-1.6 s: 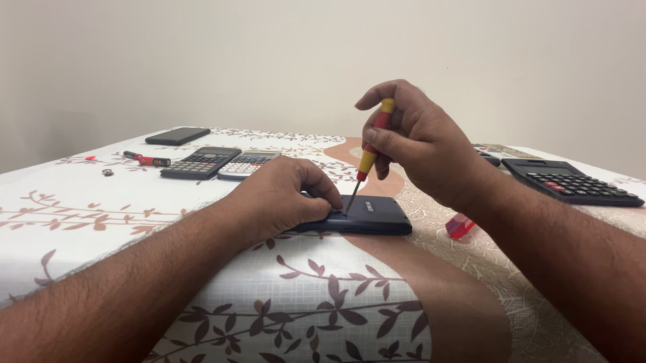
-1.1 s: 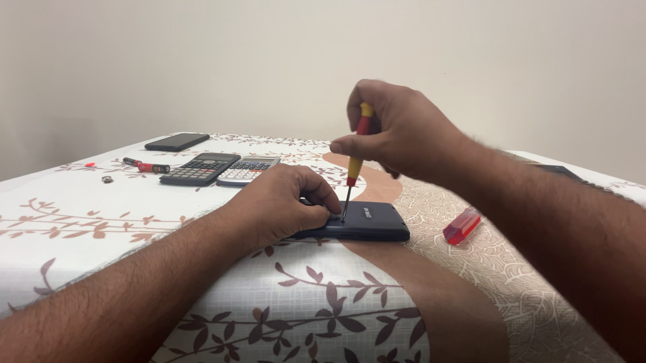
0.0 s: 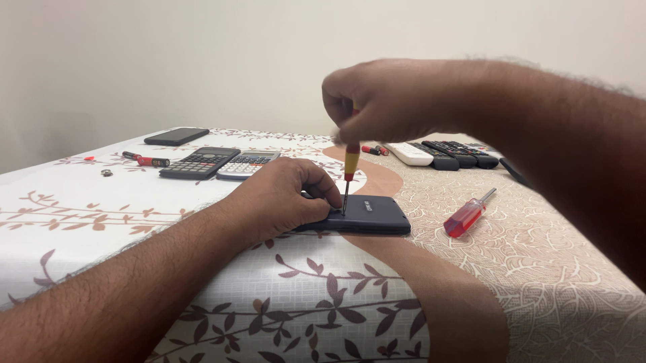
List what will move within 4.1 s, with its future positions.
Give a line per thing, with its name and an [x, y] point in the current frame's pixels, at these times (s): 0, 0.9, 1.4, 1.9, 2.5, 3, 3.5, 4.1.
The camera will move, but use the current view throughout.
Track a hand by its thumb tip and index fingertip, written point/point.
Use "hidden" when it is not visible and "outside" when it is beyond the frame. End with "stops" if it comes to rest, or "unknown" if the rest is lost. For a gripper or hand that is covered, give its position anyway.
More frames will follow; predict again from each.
left hand: [328, 209]/[331, 207] [323, 205]/[337, 199] [329, 202]/[329, 189] [318, 235]/[292, 204] [306, 229]/[291, 193] [310, 229]/[293, 197] stops
right hand: [342, 141]/[355, 127] [334, 123]/[362, 128] [340, 152]/[356, 139] [330, 141]/[340, 140] [336, 150]/[335, 135] [328, 151]/[332, 145] [332, 146]/[328, 136] [331, 132]/[348, 126]

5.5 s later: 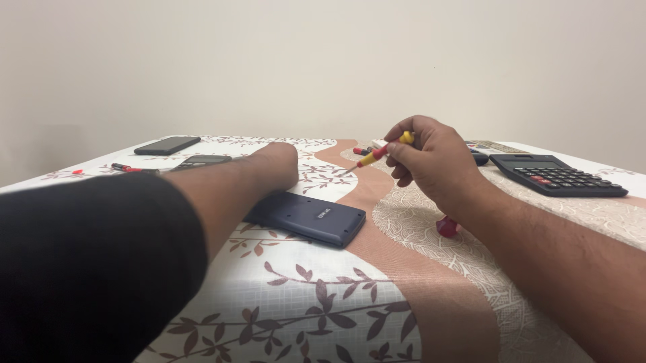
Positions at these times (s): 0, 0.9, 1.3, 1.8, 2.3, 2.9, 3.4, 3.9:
red and yellow screwdriver: [374, 155] [400, 164] [401, 164] [400, 164] [400, 164] [373, 162] [377, 165] [375, 170]
left hand: [291, 170]/[289, 172] [345, 225]/[338, 227] [344, 233]/[344, 232] [346, 235]/[333, 236] [336, 240]/[337, 240] [329, 242]/[325, 231] stops
right hand: [392, 145]/[388, 143] [422, 122]/[421, 113] [425, 121]/[423, 112] [425, 123]/[423, 113] [426, 123]/[424, 112] [387, 114]/[377, 113] [389, 122]/[381, 121] [387, 128]/[379, 126]

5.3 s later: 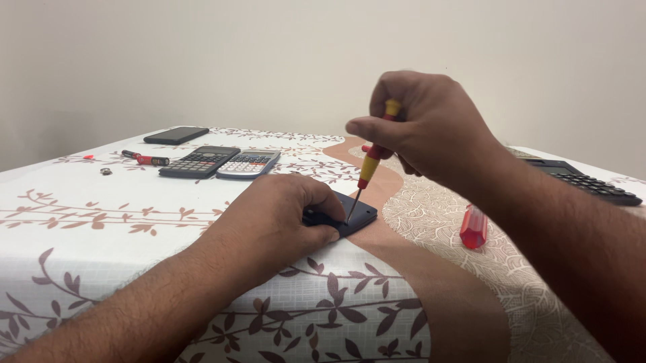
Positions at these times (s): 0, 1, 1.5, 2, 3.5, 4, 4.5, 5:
red and yellow screwdriver: [370, 162] [350, 165] [350, 168] [345, 166] [350, 166] [353, 169] [359, 164] [381, 140]
left hand: [335, 236]/[338, 224] [332, 239]/[336, 225] [333, 240]/[332, 208] [336, 242]/[330, 222] [337, 240]/[332, 222] [341, 242]/[332, 228] [339, 241]/[326, 229] [289, 169]/[293, 161]
right hand: [364, 127]/[381, 128] [342, 159]/[343, 142] [327, 159]/[313, 151] [320, 160]/[315, 137] [324, 155]/[358, 142] [344, 157]/[358, 149] [336, 141]/[356, 140] [389, 114]/[393, 114]

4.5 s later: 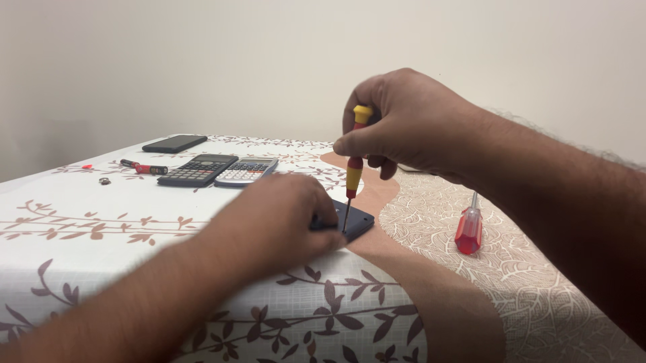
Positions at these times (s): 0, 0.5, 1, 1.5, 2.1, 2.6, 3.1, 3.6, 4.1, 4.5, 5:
dark blue scientific calculator: [313, 213] [323, 215] [323, 215] [323, 215] [323, 215] [323, 215] [326, 213] [327, 211] [314, 206] stops
red and yellow screwdriver: [354, 169] [376, 145] [387, 158] [403, 136] [399, 160] [423, 153] [436, 154] [436, 155] [423, 163] [419, 165] [414, 168]
left hand: [337, 245]/[323, 233] [286, 173]/[290, 165] [287, 171]/[280, 168] [318, 136]/[324, 142] [326, 160]/[333, 162] [354, 190]/[342, 186] [359, 218]/[361, 215] [355, 226]/[357, 225] [316, 228]/[321, 228] [315, 231]/[316, 232] [308, 233]/[310, 233]
right hand: [332, 147]/[351, 145] [384, 119]/[387, 119] [398, 132]/[401, 132] [420, 130]/[425, 128] [400, 157]/[412, 154] [440, 143]/[457, 117] [461, 144]/[482, 112] [458, 147]/[476, 116] [438, 158]/[453, 125] [435, 158]/[448, 127] [428, 158]/[439, 133]

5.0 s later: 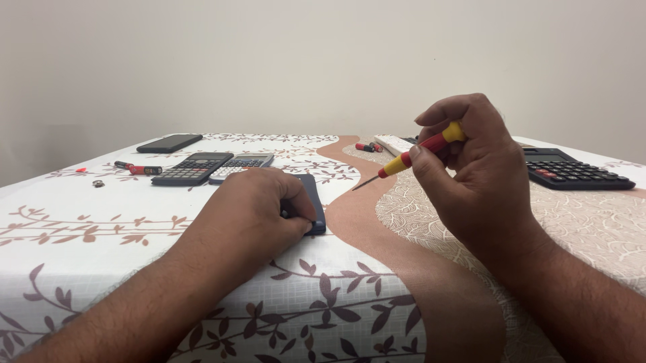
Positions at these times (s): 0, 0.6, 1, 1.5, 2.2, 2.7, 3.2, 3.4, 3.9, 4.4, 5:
dark blue scientific calculator: [299, 202] [301, 202] [293, 200] [288, 200] stops
red and yellow screwdriver: [406, 159] [402, 163] [396, 157] [352, 152] [348, 161] [349, 160] [351, 158] [350, 158] [347, 164] stops
left hand: [300, 229]/[302, 229] [308, 221]/[310, 218] [302, 235]/[317, 225] [299, 235]/[311, 226] [299, 234]/[313, 223] [299, 232]/[313, 222] [298, 230]/[312, 215] [294, 231]/[305, 216] [293, 234]/[307, 220] stops
right hand: [419, 148]/[429, 123] [410, 155]/[422, 129] [407, 146]/[413, 119] [361, 137]/[349, 95] [352, 152]/[348, 110] [358, 148]/[352, 109] [362, 145]/[356, 106] [361, 145]/[355, 105] [352, 154]/[346, 112] [356, 153]/[350, 112] [358, 155]/[352, 116]

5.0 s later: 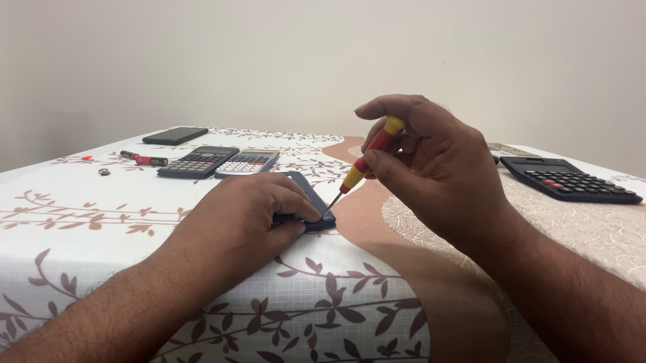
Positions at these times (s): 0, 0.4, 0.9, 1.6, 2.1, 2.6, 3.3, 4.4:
red and yellow screwdriver: [361, 166] [355, 163] [337, 158] [329, 161] [332, 164] [331, 162] [334, 161] [333, 167]
right hand: [370, 157]/[365, 117] [353, 145]/[362, 129] [325, 135]/[352, 127] [319, 148]/[329, 139] [322, 144]/[356, 138] [309, 128]/[341, 142] [320, 141]/[347, 137] [319, 157]/[343, 151]

